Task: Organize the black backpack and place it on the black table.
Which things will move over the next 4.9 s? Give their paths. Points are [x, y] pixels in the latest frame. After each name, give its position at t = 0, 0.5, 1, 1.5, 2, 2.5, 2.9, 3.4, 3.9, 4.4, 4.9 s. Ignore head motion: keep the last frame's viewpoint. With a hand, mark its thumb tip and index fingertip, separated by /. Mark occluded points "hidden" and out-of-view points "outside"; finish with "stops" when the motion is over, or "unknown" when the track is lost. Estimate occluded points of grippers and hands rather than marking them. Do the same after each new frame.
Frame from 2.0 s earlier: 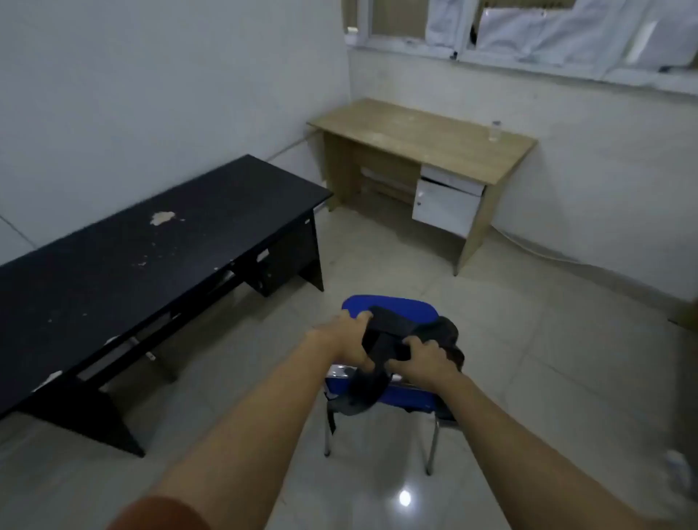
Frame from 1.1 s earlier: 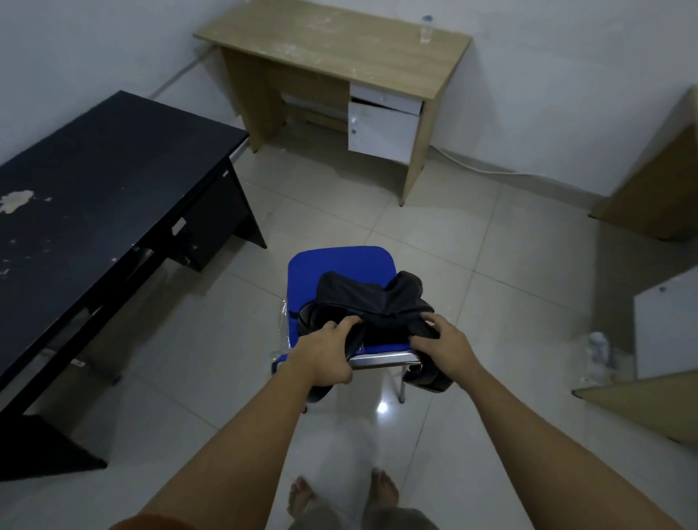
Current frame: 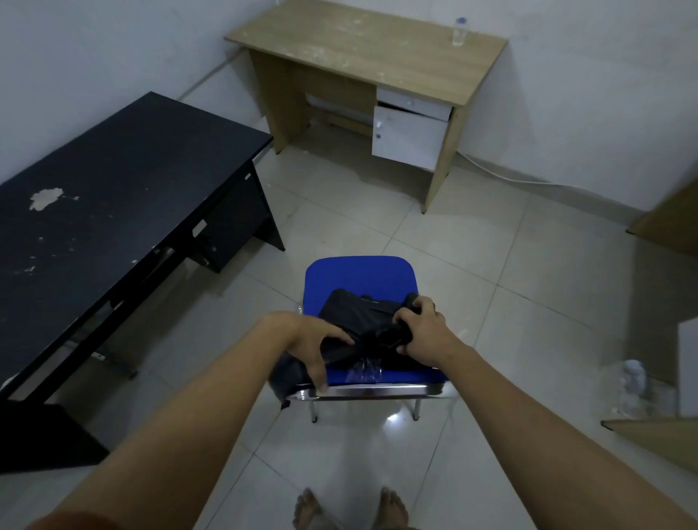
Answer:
black backpack: [360, 326] [379, 334] [370, 344] [315, 300] [181, 199] [109, 142] [97, 136] [109, 134] [103, 134] [78, 131] [66, 122]
left hand: [322, 388]/[348, 344] [366, 353]/[377, 310] [346, 322]/[355, 312] [209, 214]/[217, 202] outside outside outside outside outside outside outside
right hand: [398, 352]/[395, 327] [402, 346]/[398, 325] [399, 319]/[387, 314] [255, 222]/[261, 208] outside/[10, 10] outside outside outside outside outside [2, 17]/outside

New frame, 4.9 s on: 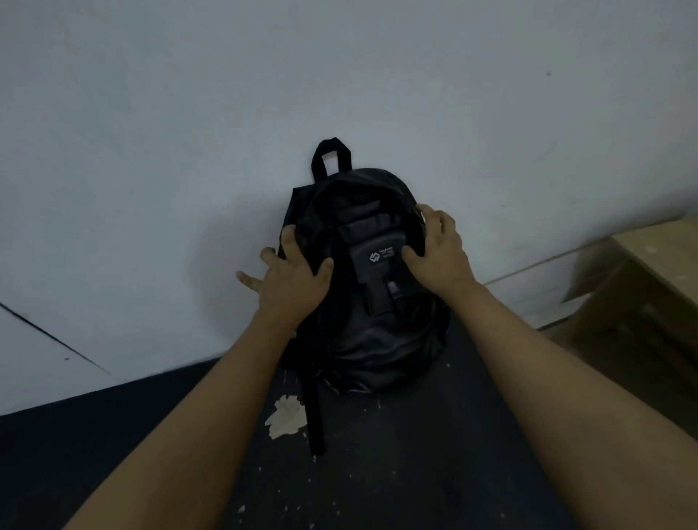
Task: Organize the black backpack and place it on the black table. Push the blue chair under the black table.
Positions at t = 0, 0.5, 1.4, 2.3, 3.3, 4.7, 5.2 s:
black backpack: [366, 284] [371, 270] stops
left hand: [331, 258]/[287, 226] [406, 473]/[403, 395] unknown
right hand: [404, 249]/[419, 207] [462, 487]/[487, 415] unknown

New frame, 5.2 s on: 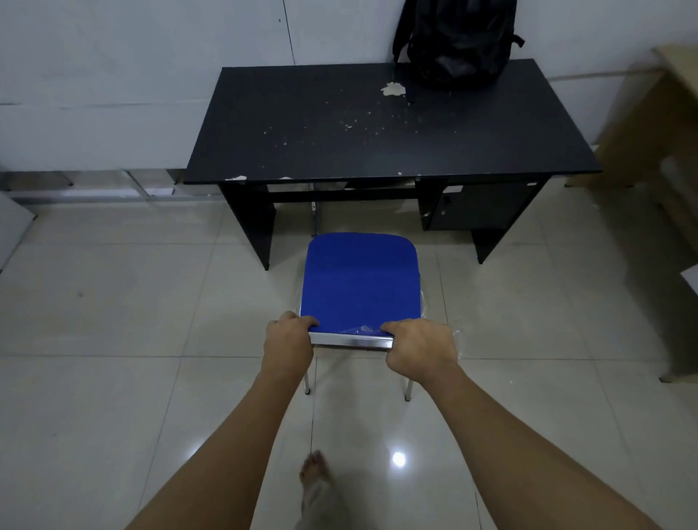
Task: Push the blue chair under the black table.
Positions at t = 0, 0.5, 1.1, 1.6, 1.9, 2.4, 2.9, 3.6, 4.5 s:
blue chair with chrome frame: [361, 297] [349, 219] [363, 180] [365, 175] [368, 176] [372, 187] [375, 175] [375, 164] [374, 164]
left hand: [308, 334]/[316, 317] [314, 252]/[322, 241] [327, 201]/[332, 194] [345, 205]/[350, 196] [350, 213]/[358, 198] [340, 208]/[339, 211] [334, 188]/[331, 193] [330, 171]/[332, 173] [324, 167]/[327, 175]
right hand: [396, 347]/[385, 332] [388, 256]/[380, 248] [395, 196]/[386, 192] [412, 193]/[403, 187] [414, 199]/[398, 193] [418, 198]/[425, 208] [422, 180]/[430, 183] [426, 155]/[430, 159] [431, 155]/[430, 162]

